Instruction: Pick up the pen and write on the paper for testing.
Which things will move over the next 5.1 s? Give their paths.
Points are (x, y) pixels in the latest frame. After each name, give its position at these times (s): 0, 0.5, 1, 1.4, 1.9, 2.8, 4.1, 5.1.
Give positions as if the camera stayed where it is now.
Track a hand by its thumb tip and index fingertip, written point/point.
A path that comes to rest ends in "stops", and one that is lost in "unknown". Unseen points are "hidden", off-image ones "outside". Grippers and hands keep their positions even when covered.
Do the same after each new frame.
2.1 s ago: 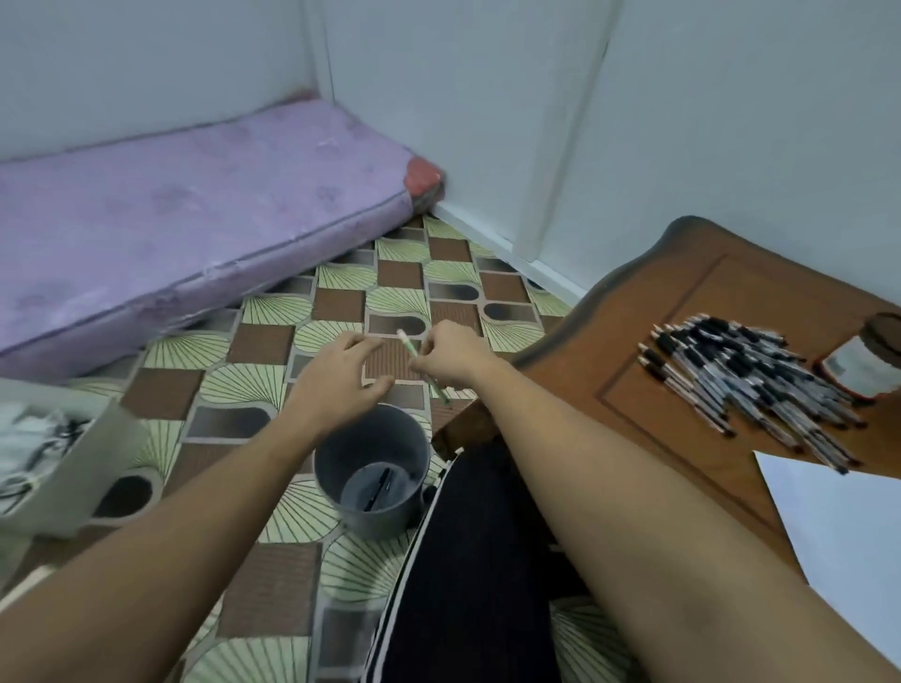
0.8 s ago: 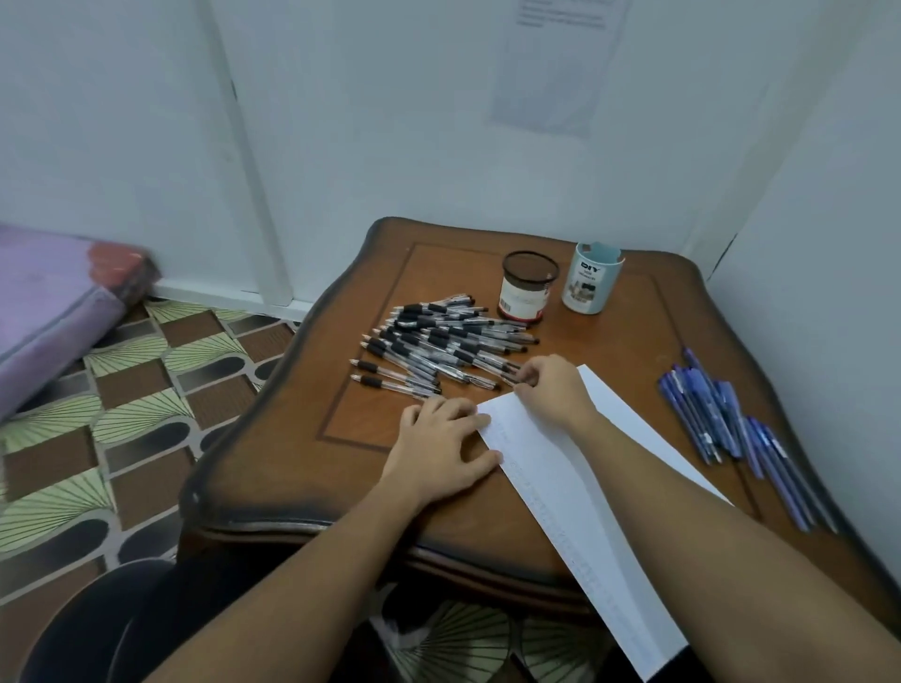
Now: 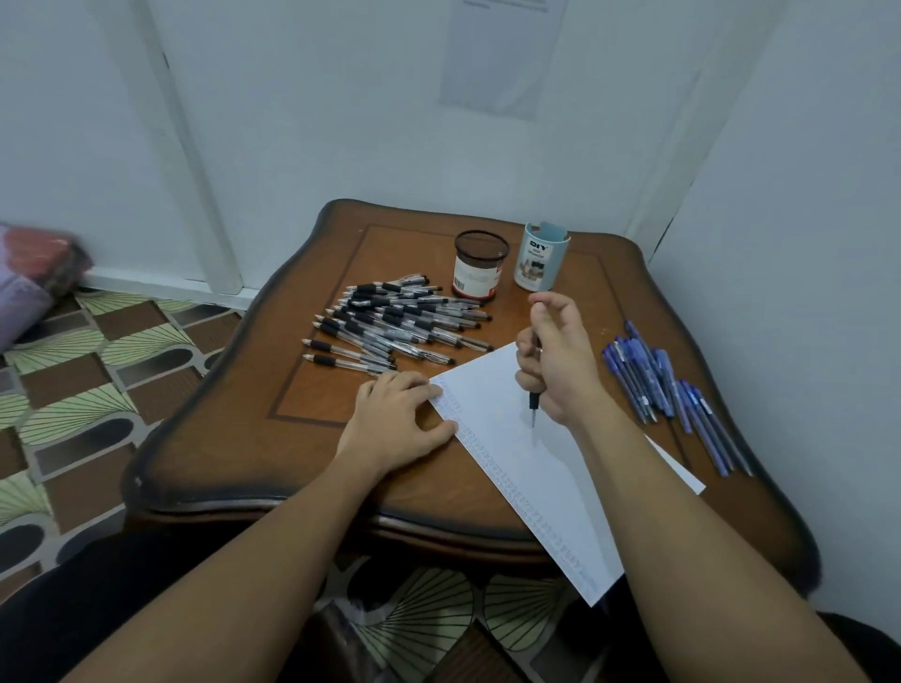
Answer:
clear pen with black grip: (535, 366) (531, 362) (509, 374) (498, 366) (501, 373) (501, 372) (534, 362) (529, 319)
left hand: (457, 416)/(442, 387) (460, 422)/(442, 391) (456, 419)/(442, 388) (455, 417)/(441, 390) (454, 416)/(439, 391) (456, 416)/(441, 391) (455, 417)/(442, 388) (441, 425)/(427, 385)
right hand: (533, 304)/(527, 299) (521, 339)/(494, 360) (452, 377)/(480, 390) (462, 388)/(487, 391) (463, 392)/(492, 393) (465, 393)/(490, 394) (494, 362)/(498, 378) (528, 317)/(530, 320)

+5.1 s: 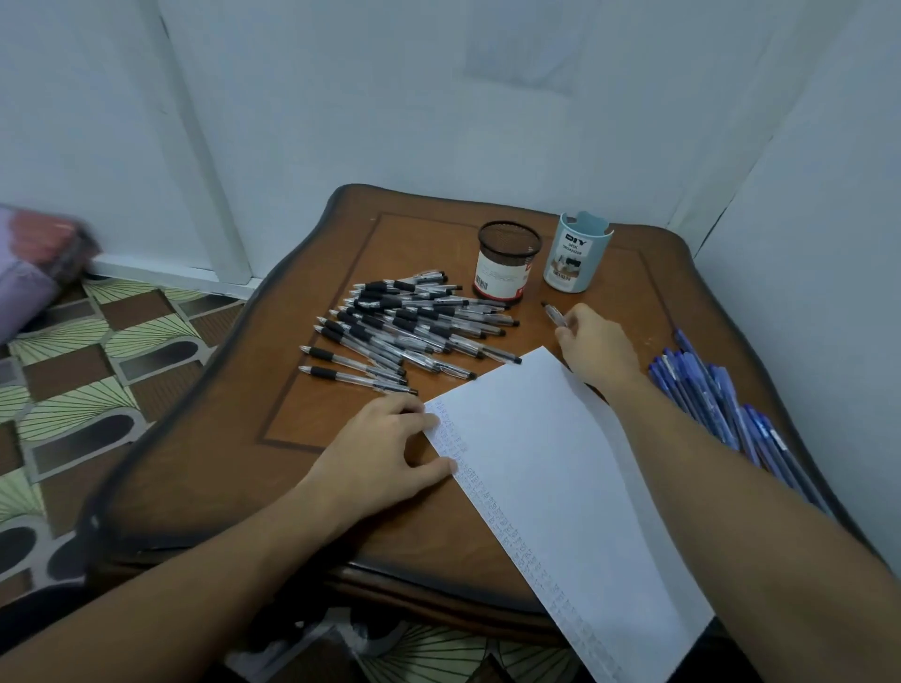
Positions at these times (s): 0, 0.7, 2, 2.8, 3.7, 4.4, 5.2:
clear pen with black grip: (479, 348) (477, 346) (536, 373) (519, 409) stops
right hand: (564, 323)/(565, 327) (502, 351)/(508, 349) (575, 326)/(506, 364) (468, 424)/(496, 435) (471, 421)/(502, 435) stops

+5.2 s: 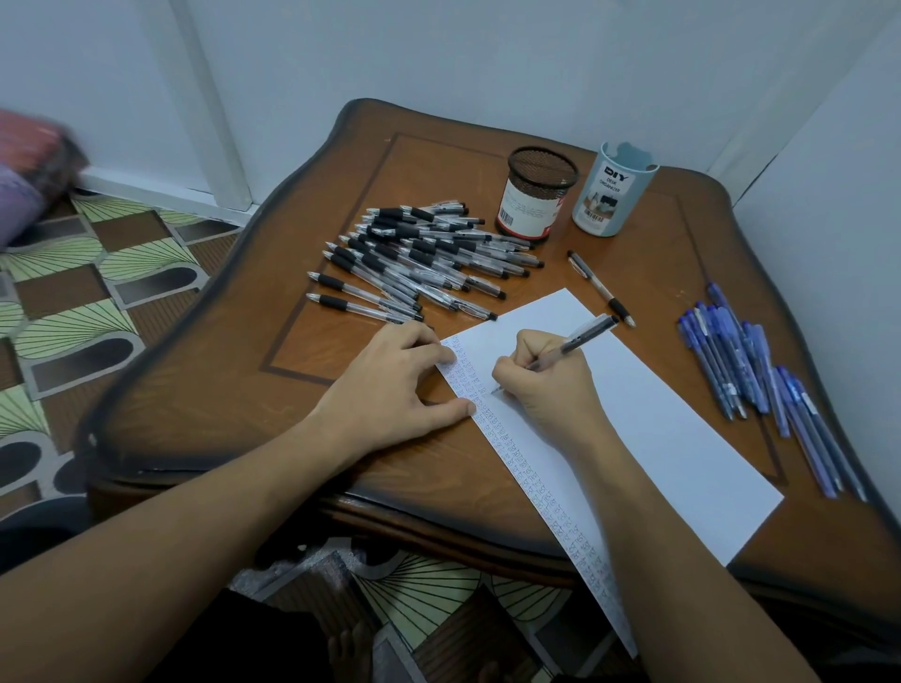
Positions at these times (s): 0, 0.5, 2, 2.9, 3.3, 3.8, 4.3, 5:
clear pen with black grip: (558, 352) (549, 357) (587, 312) (606, 276) stops
clear pen with black grip: (452, 301) (452, 301) (452, 301) (452, 301) (449, 298) (594, 282) (602, 331) (568, 347)
left hand: (475, 403)/(455, 356) (476, 403)/(455, 357) (476, 403)/(453, 362) (477, 396)/(459, 348) (474, 399)/(454, 355) (477, 400)/(456, 353) (455, 425)/(461, 342) (463, 430)/(464, 348)
right hand: (496, 364)/(529, 380) (487, 365)/(521, 385) (587, 279)/(551, 287) (604, 253)/(600, 245) (474, 312)/(477, 310) (636, 230)/(618, 217) (595, 272)/(565, 259) (488, 347)/(518, 365)

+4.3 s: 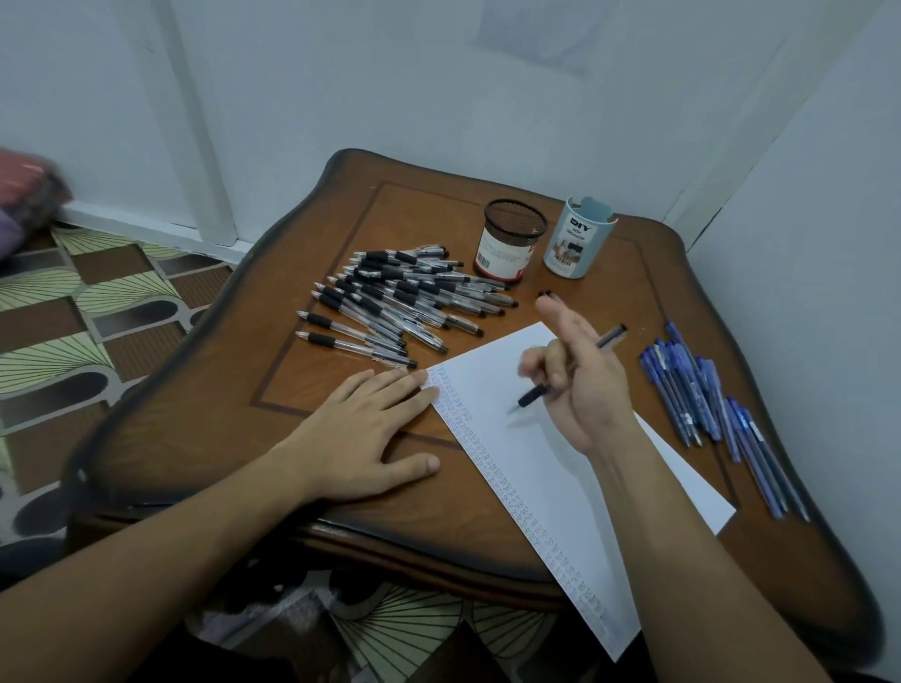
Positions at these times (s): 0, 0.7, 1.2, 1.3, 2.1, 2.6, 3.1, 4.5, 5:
clear pen with black grip: (569, 368) (539, 381) (529, 384) (529, 384) (529, 384) (530, 384) (533, 383) (575, 306) (580, 321)
clear pen with black grip: (445, 318) (445, 318) (445, 318) (445, 318) (445, 318) (445, 318) (445, 318) (445, 318) (452, 301)
right hand: (561, 315)/(535, 303) (467, 382)/(494, 399) (476, 393)/(507, 407) (476, 394)/(507, 407) (479, 393)/(511, 407) (479, 391)/(512, 406) (483, 391)/(514, 404) (570, 300)/(575, 306) (478, 302)/(477, 304)

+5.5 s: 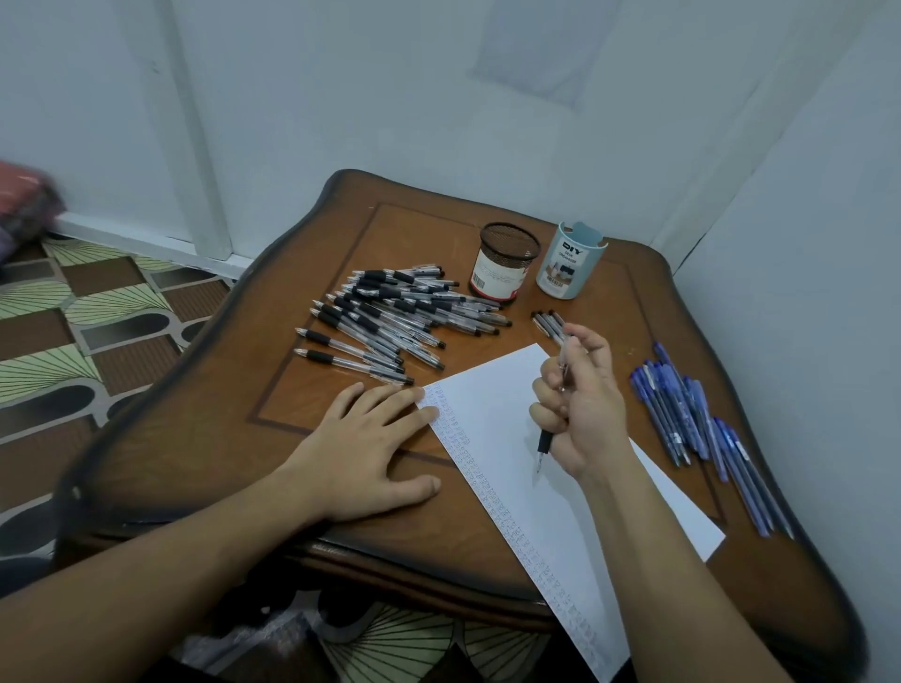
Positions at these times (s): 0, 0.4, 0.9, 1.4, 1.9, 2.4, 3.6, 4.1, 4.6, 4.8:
clear pen with black grip: (558, 394) (562, 391) (536, 412) (527, 411) (529, 410) (531, 411) (571, 397) (550, 374) (573, 322) (587, 344)
right hand: (569, 337)/(561, 326) (600, 346)/(532, 372) (469, 407)/(493, 426) (476, 416)/(505, 435) (479, 411)/(506, 432) (479, 412)/(502, 434) (540, 363)/(523, 393) (554, 342)/(525, 355) (574, 321)/(568, 312) (502, 324)/(495, 317)

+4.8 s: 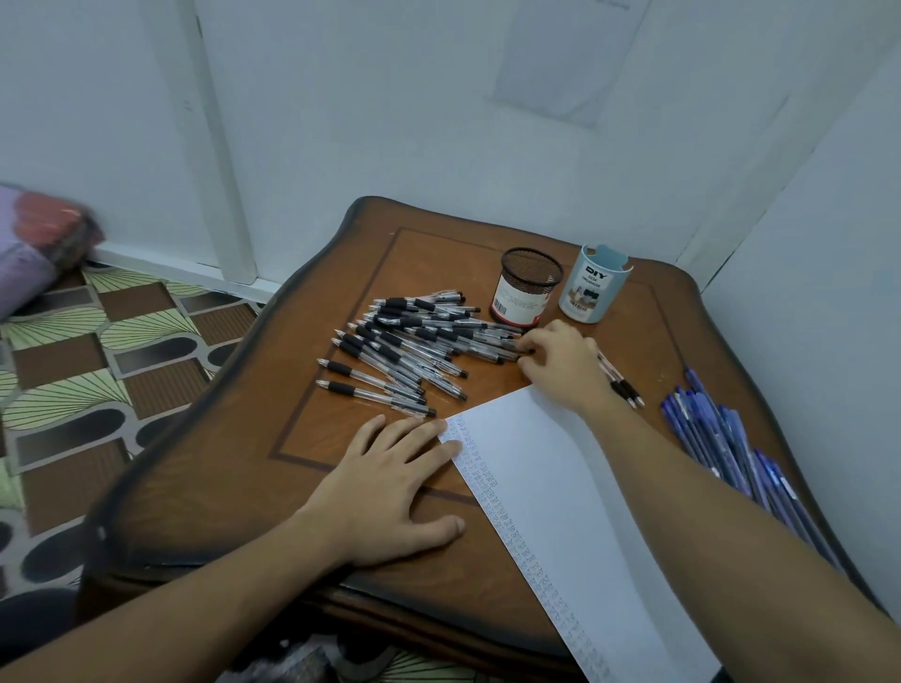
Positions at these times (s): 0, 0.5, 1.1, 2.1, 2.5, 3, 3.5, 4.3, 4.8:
clear pen with black grip: (483, 348) (483, 356) (587, 372) (601, 426) (559, 445) (573, 424) (565, 451) stops
right hand: (525, 353)/(518, 344) (521, 369)/(515, 362) (609, 327)/(593, 313) (584, 382)/(571, 444) (537, 419)/(533, 375) (559, 399)/(517, 444) (505, 452)/(520, 463) (509, 460)/(539, 476) (511, 457)/(542, 473)

